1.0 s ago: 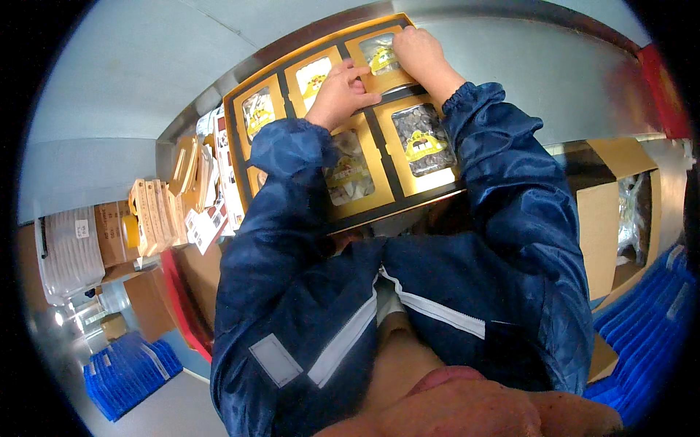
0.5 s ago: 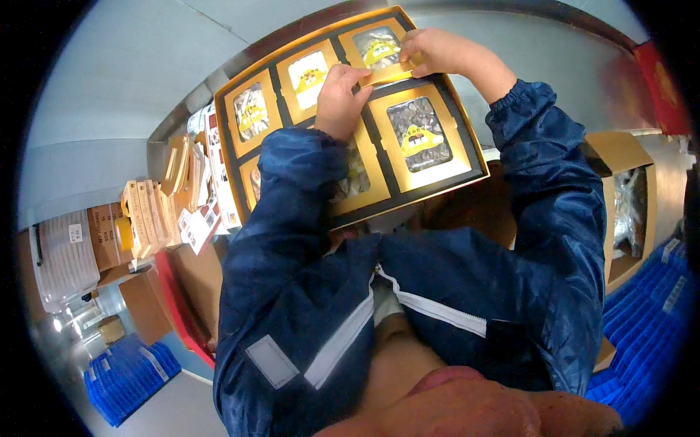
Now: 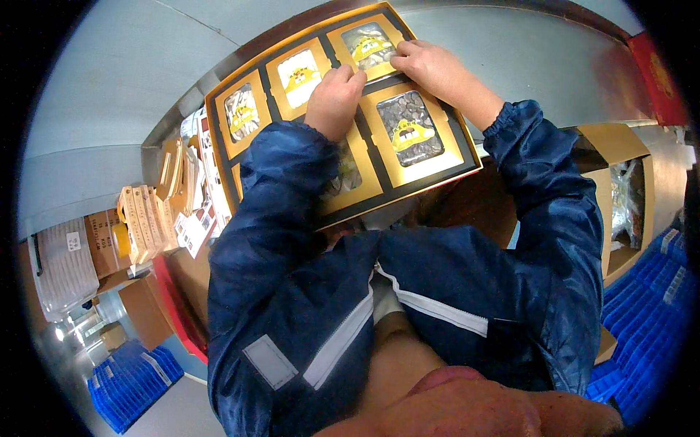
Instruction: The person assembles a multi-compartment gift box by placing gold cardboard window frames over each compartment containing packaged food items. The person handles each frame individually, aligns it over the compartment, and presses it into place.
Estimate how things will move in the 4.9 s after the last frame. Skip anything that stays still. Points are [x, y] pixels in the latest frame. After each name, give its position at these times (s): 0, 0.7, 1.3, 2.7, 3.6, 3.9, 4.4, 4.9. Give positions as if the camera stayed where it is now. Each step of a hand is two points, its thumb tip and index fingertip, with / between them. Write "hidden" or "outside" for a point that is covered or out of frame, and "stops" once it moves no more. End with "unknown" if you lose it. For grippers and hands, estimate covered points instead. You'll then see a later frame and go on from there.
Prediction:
left hand: [358, 88]/[357, 85] [351, 95]/[351, 95] [353, 93]/[354, 91] [393, 110]/[371, 73] [383, 40]/[397, 25] [381, 45]/[390, 33] [387, 40]/[398, 35] [386, 49]/[397, 38]
right hand: [409, 68]/[399, 60] [408, 66]/[391, 48] [420, 68]/[415, 62] [398, 33]/[400, 33] [400, 72]/[403, 67] [400, 97]/[401, 86] [410, 99]/[412, 91] [394, 87]/[396, 80]

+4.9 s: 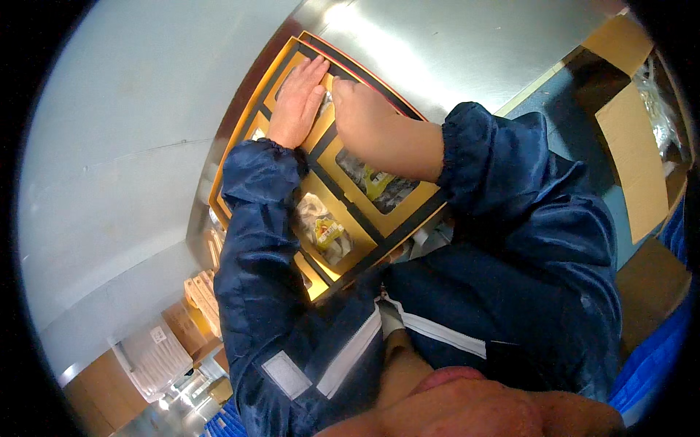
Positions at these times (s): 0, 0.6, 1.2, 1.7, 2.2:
gold cardboard window frame: [315, 101] [300, 95] [308, 93] [312, 91] [318, 86]
left hand: [320, 86]/[326, 66] [332, 92]/[324, 65] [308, 116]/[283, 96] [322, 125]/[284, 107] [259, 213]/[230, 201]
right hand: [350, 120]/[349, 110] [380, 130]/[370, 113] [336, 103]/[332, 76] [290, 85]/[295, 54] [285, 115]/[277, 86]

